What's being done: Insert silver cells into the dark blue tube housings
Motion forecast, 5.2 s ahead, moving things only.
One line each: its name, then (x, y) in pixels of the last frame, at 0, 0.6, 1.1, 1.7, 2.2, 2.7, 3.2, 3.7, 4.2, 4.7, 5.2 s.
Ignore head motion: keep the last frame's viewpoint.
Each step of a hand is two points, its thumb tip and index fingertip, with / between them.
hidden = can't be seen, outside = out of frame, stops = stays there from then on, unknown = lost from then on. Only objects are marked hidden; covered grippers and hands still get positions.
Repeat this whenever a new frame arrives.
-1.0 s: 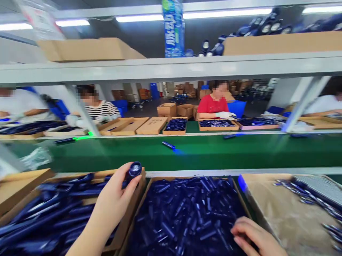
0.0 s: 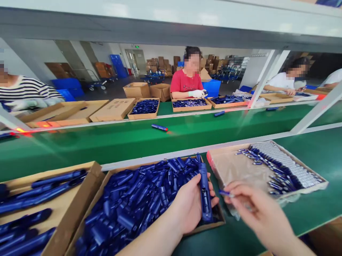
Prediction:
dark blue tube housing: (205, 191) (197, 196) (188, 190) (194, 203) (196, 195) (190, 192) (191, 197) (191, 199) (174, 206) (173, 195) (176, 190)
silver and blue cell: (226, 193) (201, 212) (197, 205) (198, 216) hidden hidden hidden hidden hidden hidden hidden
silver and blue cell: hidden hidden hidden hidden (209, 208) (198, 200) hidden hidden hidden hidden hidden
silver and blue cell: hidden hidden hidden hidden hidden hidden hidden (189, 212) (165, 229) (159, 220) hidden
left hand: (201, 174)/(211, 177) (194, 182)/(198, 188) (194, 180)/(195, 181) (201, 191)/(205, 190) (198, 186)/(199, 186) (194, 182)/(200, 184) (191, 185)/(198, 188) (185, 189)/(187, 187) (165, 197)/(169, 200) (162, 212)/(167, 201) (154, 206)/(162, 189)
right hand: (236, 194)/(232, 191) (211, 221)/(204, 219) (204, 247)/(194, 214) (265, 177)/(264, 178) (213, 203)/(213, 208) (213, 205)/(206, 182) (262, 173)/(257, 173) (192, 208)/(188, 206) (172, 248)/(164, 231) (185, 167)/(187, 166) (180, 201)/(176, 190)

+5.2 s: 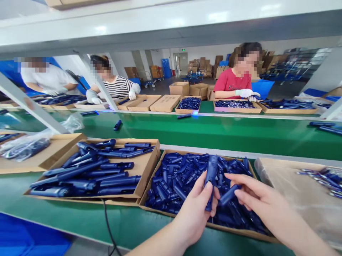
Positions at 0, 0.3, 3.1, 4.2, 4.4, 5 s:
dark blue tube housing: (210, 182) (221, 185) (326, 131) stops
blue battery cover: (229, 195) (221, 202) hidden hidden hidden hidden
right hand: (236, 187)/(227, 178) (229, 191)/(219, 194) (334, 190)/(323, 187) (255, 224)/(242, 199) (268, 209)/(248, 182) (306, 181)/(303, 180)

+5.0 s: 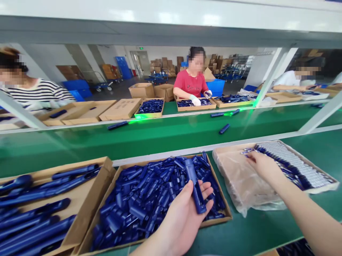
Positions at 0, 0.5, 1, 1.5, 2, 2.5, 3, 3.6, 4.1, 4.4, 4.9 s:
dark blue tube housing: (195, 186) (198, 184) (203, 193) (192, 196) (136, 216) (135, 223) (140, 216) (135, 221) (108, 226) (106, 231) (120, 229)
silver and blue cell: hidden hidden hidden (202, 199) (171, 209) (172, 208) (179, 204) (174, 213) (156, 214) (155, 216) (158, 221)
left hand: (192, 180)/(201, 182) (199, 182)/(206, 182) (200, 184)/(213, 197) (198, 189)/(206, 192) (167, 195)/(177, 191) (168, 199)/(178, 199) (170, 197)/(180, 194) (169, 199)/(179, 192) (158, 198)/(166, 192) (157, 200)/(165, 193) (162, 209)/(170, 196)
right hand: (247, 162)/(246, 161) (211, 191)/(203, 189) (260, 162)/(257, 162) (205, 203)/(200, 196) (180, 220)/(173, 211) (179, 198)/(173, 202) (185, 201)/(179, 195) (176, 205)/(178, 204) (183, 192)/(178, 190) (179, 172)/(180, 173) (188, 173)/(189, 168)

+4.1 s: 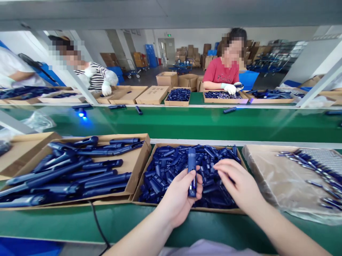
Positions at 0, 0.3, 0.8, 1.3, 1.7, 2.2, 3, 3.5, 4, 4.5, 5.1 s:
dark blue tube housing: (192, 173) (192, 175) (196, 178) (205, 180) (203, 180) (205, 180) (214, 137) (341, 131) stops
dark blue tube housing: hidden hidden hidden hidden hidden hidden hidden hidden (225, 175) (219, 185) (208, 178)
silver and blue cell: (193, 185) (192, 186) (195, 190) (205, 189) hidden hidden hidden hidden hidden hidden hidden
blue battery cover: hidden hidden (225, 157) (214, 182) (207, 192) (205, 193) hidden hidden hidden hidden hidden
silver and blue cell: hidden hidden hidden hidden hidden hidden hidden hidden hidden (228, 197) (215, 188)
left hand: (196, 171)/(200, 170) (195, 173)/(199, 170) (200, 182)/(203, 174) (201, 173)/(209, 175) (203, 174)/(209, 171) (202, 172)/(212, 175) (142, 154)/(146, 155) unknown
right hand: (219, 173)/(212, 170) (206, 157)/(208, 158) (226, 157)/(222, 154) (218, 180)/(212, 168) (213, 185)/(209, 182) (213, 183)/(210, 171) (229, 130)/(232, 131) (305, 145)/(293, 134) (304, 174)/(300, 175) (235, 201)/(230, 201) (228, 223)/(211, 193)

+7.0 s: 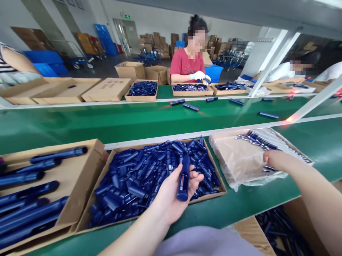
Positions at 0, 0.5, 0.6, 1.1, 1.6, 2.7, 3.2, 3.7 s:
dark blue tube housing: (184, 178) (185, 184) (185, 185) (174, 190) (161, 182) (173, 182) (171, 186) (180, 189)
silver and blue cell: (184, 184) (187, 190) (189, 191) hidden hidden hidden hidden hidden
silver and blue cell: hidden hidden (247, 160) (179, 196) (170, 187) hidden hidden hidden
left hand: (184, 166)/(191, 167) (185, 168)/(195, 171) (184, 168)/(193, 171) (174, 170)/(183, 170) (164, 164)/(172, 164) (176, 171)/(184, 171) (175, 172)/(185, 176) (185, 180)/(190, 185)

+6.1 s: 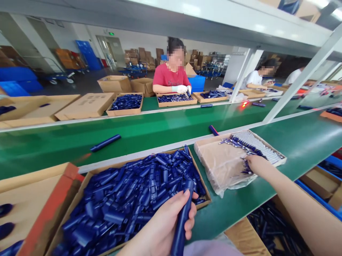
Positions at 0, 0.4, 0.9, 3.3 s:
dark blue tube housing: (182, 217) (183, 207) (186, 201) (185, 203)
right hand: (248, 159)/(248, 160) (243, 153)/(245, 151) (233, 150)/(236, 148) (227, 164)/(230, 160)

